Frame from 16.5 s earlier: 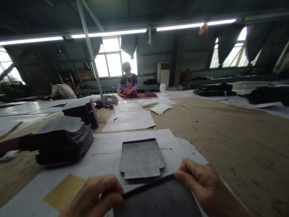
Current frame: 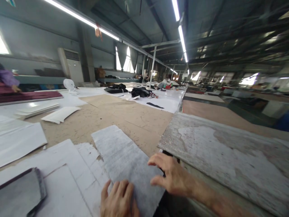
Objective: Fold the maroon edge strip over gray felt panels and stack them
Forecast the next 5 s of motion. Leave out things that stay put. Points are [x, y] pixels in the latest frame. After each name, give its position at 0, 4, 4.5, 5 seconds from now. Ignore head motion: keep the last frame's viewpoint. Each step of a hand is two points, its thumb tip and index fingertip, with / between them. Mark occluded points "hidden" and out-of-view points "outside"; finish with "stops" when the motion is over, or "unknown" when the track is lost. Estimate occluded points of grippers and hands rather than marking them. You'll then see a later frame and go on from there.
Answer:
long batch of gray felt pieces: [126, 166] [123, 172] stops
left hand: [129, 195]/[136, 186] outside outside outside

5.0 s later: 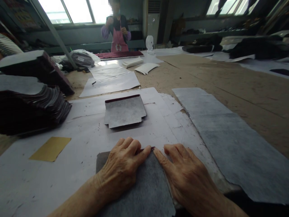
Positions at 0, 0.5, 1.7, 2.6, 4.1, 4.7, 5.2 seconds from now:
gray felt panel with maroon edge: [140, 188] [139, 189] [133, 188] [117, 189] [113, 185] [113, 187] [108, 196]
left hand: [138, 156]/[152, 148] [142, 156]/[151, 149] [120, 159]/[132, 152] [104, 160]/[116, 154] [92, 188]/[103, 175] [93, 192]/[103, 174] [91, 185]/[103, 167]
right hand: [172, 164]/[154, 150] [169, 159]/[154, 148] [169, 149]/[157, 148] [139, 158]/[124, 153] [124, 157]/[104, 154] [124, 157]/[101, 156] [124, 159]/[109, 156]

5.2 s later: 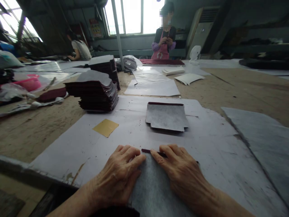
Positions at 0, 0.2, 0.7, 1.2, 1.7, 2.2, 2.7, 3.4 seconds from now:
gray felt panel with maroon edge: [154, 187] [158, 194] [169, 180] [190, 160] [170, 117] [167, 119] [170, 118] [170, 118]
left hand: [137, 170]/[148, 160] [138, 171]/[150, 162] [154, 158]/[161, 158] [162, 138]/[153, 146] [157, 102]/[155, 103] [155, 104]/[154, 104] unknown
right hand: [165, 162]/[151, 152] [166, 162]/[151, 153] [181, 161]/[176, 163] [209, 142]/[215, 148] [180, 102]/[182, 105] [189, 104]/[190, 103] outside outside

